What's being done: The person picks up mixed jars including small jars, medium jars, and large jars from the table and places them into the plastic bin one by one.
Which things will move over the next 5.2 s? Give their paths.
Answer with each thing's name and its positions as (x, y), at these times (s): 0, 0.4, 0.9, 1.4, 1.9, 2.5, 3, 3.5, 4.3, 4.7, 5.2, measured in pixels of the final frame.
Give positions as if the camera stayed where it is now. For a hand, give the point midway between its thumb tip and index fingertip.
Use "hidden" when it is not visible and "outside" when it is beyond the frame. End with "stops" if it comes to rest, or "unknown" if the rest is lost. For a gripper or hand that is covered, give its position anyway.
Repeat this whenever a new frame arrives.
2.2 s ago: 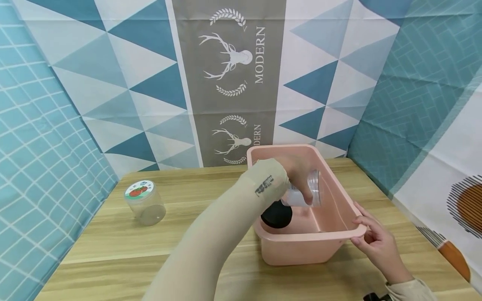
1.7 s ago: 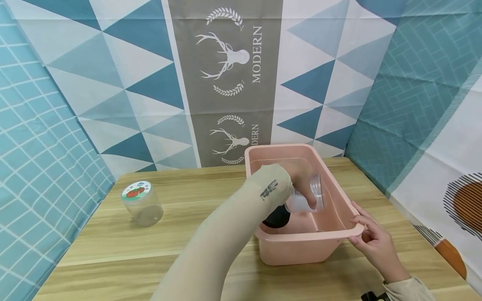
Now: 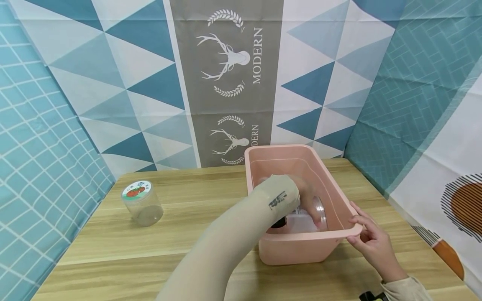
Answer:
left hand: (316, 218) (309, 212) (299, 197) (281, 191) (240, 185) (184, 178) (139, 177) (120, 181) (130, 198) (130, 191) (135, 185)

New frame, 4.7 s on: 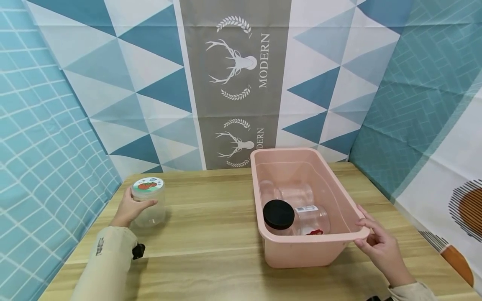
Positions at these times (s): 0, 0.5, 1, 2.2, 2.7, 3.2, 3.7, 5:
clear jar with white and green picture lid: (150, 201) (153, 196) (153, 198) (146, 178) (142, 176) (149, 171) (167, 167) (239, 165)
left hand: (138, 192) (143, 185) (151, 187) (147, 173) (150, 172) (157, 166) (175, 164) (241, 169)

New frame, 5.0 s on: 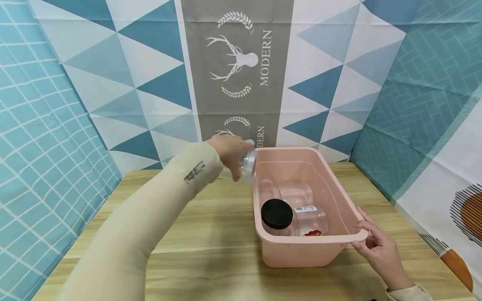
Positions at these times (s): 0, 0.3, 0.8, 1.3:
clear jar with white and green picture lid: (236, 166) (266, 164) (293, 174) (301, 179)
left hand: (240, 168) (268, 167) (298, 177) (306, 186)

